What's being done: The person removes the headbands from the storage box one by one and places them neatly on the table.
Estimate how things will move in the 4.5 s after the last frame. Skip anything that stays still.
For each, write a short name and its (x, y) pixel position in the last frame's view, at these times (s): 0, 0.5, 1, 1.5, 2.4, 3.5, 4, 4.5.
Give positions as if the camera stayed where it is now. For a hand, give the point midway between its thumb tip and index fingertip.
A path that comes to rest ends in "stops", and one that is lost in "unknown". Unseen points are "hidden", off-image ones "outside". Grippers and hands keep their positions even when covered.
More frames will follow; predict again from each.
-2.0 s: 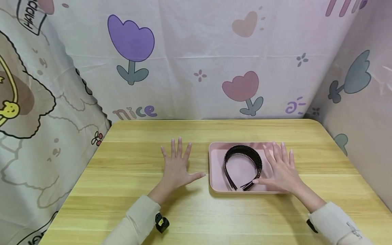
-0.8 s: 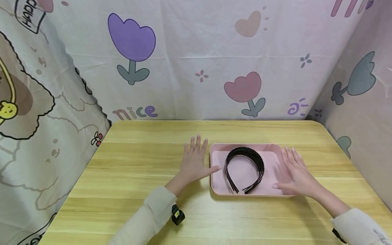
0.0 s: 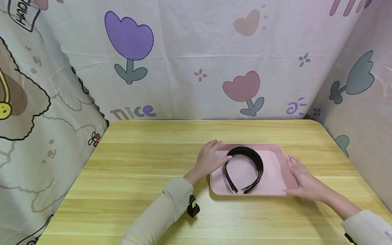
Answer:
black toothed headband: (244, 166) (244, 166) (244, 166) (243, 167) (242, 166) (225, 154) (216, 151) (206, 148)
left hand: (223, 150) (228, 149) (230, 151) (230, 153) (229, 151) (209, 142) (201, 140) (190, 138)

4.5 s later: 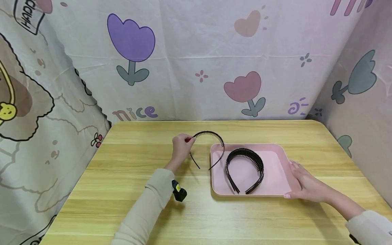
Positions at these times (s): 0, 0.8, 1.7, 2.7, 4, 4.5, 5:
black toothed headband: (207, 148) (194, 146) (195, 150) stops
left hand: (191, 139) (178, 138) (180, 142) (180, 143) (188, 138) (195, 140) (205, 143)

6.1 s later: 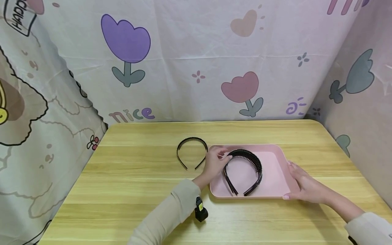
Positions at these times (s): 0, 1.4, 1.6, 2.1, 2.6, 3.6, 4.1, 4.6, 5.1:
black toothed headband: (243, 170) (243, 168) (242, 167) (237, 165) (230, 163) (209, 160) (197, 158) (184, 156) (173, 152)
left hand: (227, 154) (226, 154) (226, 153) (221, 151) (214, 150) (193, 148) (180, 147) (167, 146) (156, 144)

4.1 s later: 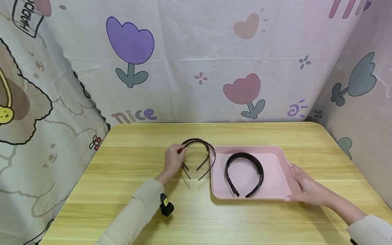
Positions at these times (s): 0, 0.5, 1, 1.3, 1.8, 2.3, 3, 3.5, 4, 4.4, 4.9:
black toothed headband: (198, 159) (186, 156) (175, 153) (170, 153) (163, 153) stops
left hand: (182, 148) (169, 146) (158, 144) (152, 146) (145, 146) (143, 147) (144, 148) (144, 148) (144, 146) (146, 143) (155, 145)

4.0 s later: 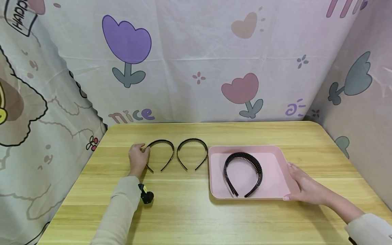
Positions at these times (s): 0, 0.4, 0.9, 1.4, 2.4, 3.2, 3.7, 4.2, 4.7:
left hand: (142, 146) (144, 144) (153, 145) (158, 147) (184, 149) (208, 150) (218, 151) (226, 154) (228, 159)

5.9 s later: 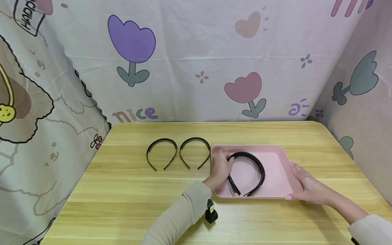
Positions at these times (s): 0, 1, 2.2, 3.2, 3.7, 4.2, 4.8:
black toothed headband: (245, 172) (244, 169) (220, 161) (200, 166) (194, 173) (190, 180) (191, 189)
left hand: (230, 158) (228, 155) (203, 149) (183, 155) (177, 162) (173, 171) (173, 179)

